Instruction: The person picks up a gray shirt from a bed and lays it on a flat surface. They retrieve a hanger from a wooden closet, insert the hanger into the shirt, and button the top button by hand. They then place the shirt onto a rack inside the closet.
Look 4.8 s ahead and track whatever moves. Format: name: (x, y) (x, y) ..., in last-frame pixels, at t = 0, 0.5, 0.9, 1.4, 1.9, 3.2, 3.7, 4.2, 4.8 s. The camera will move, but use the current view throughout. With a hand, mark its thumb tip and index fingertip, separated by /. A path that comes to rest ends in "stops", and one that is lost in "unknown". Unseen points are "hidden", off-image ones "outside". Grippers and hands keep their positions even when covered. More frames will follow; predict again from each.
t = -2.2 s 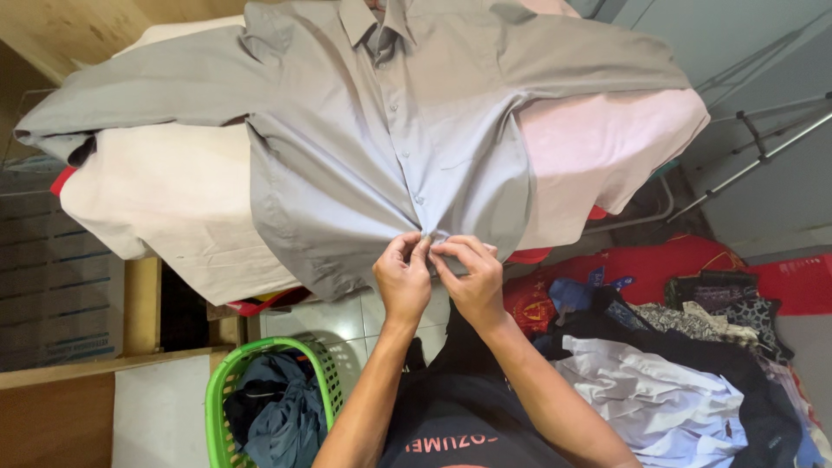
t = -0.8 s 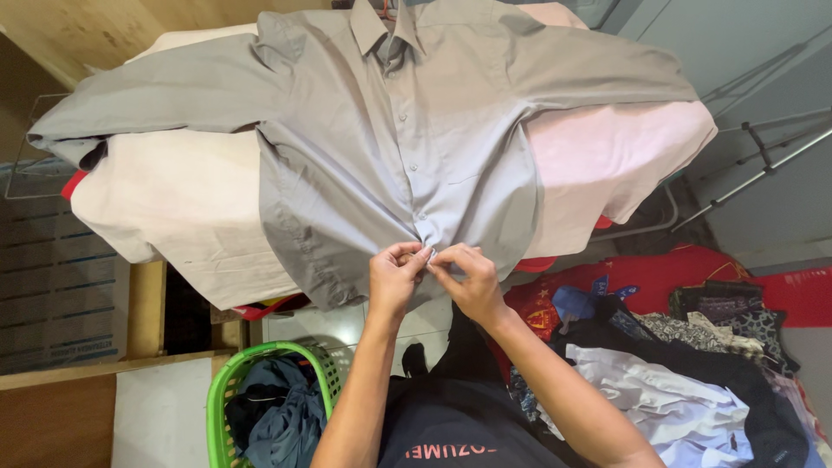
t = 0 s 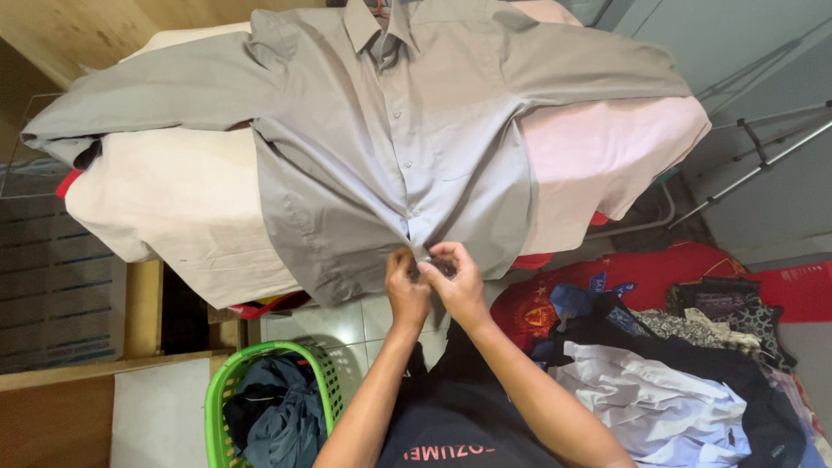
gray button-up shirt: (400, 140) (403, 138) (403, 144) (405, 151) (409, 155) (410, 165) (409, 165) (411, 165) (404, 164)
left hand: (422, 266)/(417, 249) (415, 276)/(408, 265) (409, 296)/(401, 287) (412, 302)/(409, 297) (415, 299)/(418, 298) (431, 315)/(432, 310) (433, 313)/(436, 310) (437, 309)/(444, 307) (439, 294)/(450, 304)
right hand: (423, 265)/(433, 251) (440, 272)/(444, 264) (450, 290)/(453, 283) (458, 316)/(463, 312) (444, 310)/(442, 303) (448, 319)/(451, 313) (449, 321)/(452, 315) (446, 330)/(450, 321) (450, 321)/(454, 313)

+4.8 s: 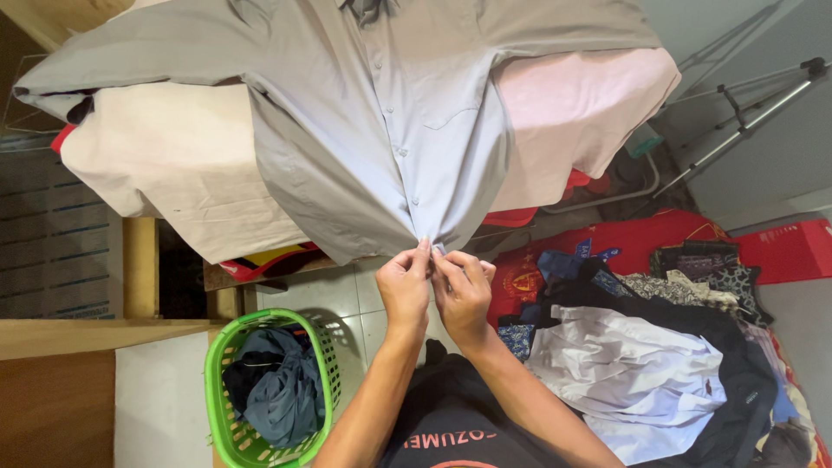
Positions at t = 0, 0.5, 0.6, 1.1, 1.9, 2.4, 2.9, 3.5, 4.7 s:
left hand: (425, 241)/(436, 252) (423, 242)/(438, 256) (423, 241)/(437, 256) (426, 237)/(428, 255) (429, 235)/(428, 253) (417, 243)/(421, 263) (401, 253)/(403, 260) (279, 234)/(282, 250) (229, 102)/(226, 111)
right hand: (435, 264)/(438, 254) (438, 264)/(442, 255) (438, 264)/(441, 255) (440, 255)/(444, 251) (432, 256)/(435, 244) (422, 262)/(430, 255) (434, 258)/(431, 254) (501, 188)/(505, 198) (522, 75)/(527, 84)

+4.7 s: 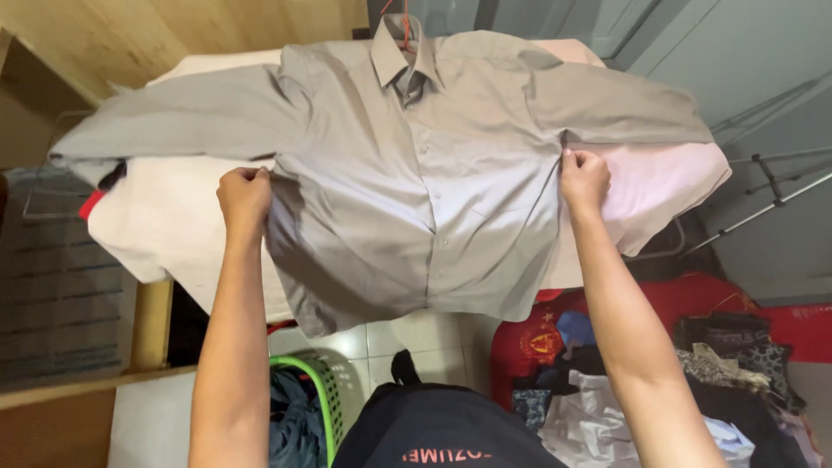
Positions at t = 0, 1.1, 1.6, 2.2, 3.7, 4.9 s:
gray button-up shirt: (426, 179) (426, 173) (423, 177) (421, 167) (307, 327) outside
orange wire hanger: (406, 34) (406, 34) (406, 34) outside outside outside
left hand: (266, 172)/(262, 178) (317, 65)/(313, 55) (326, 72)/(304, 60) (317, 84)/(297, 51) outside outside
right hand: (564, 151)/(568, 159) (500, 70)/(514, 54) (455, 25)/(456, 24) outside (347, 43)/(347, 2) outside

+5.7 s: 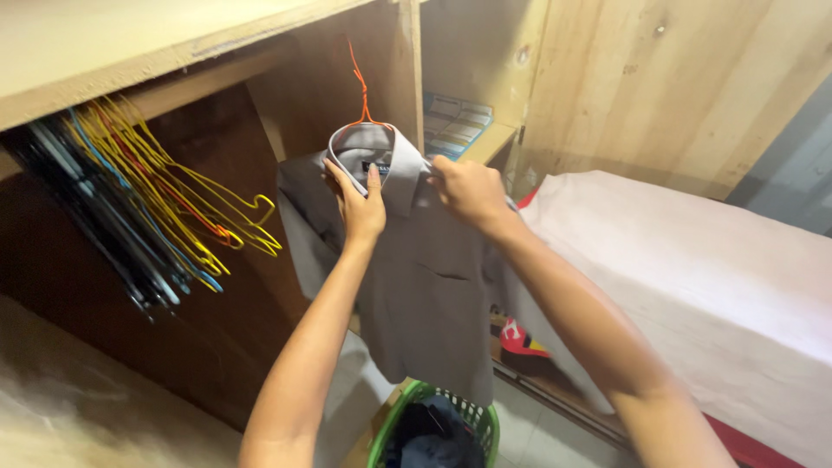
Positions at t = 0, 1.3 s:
gray button-up shirt: (410, 266) (380, 235)
left hand: (372, 167)/(327, 160) (401, 158)/(373, 143)
right hand: (429, 178)/(440, 172) (392, 147)/(395, 142)

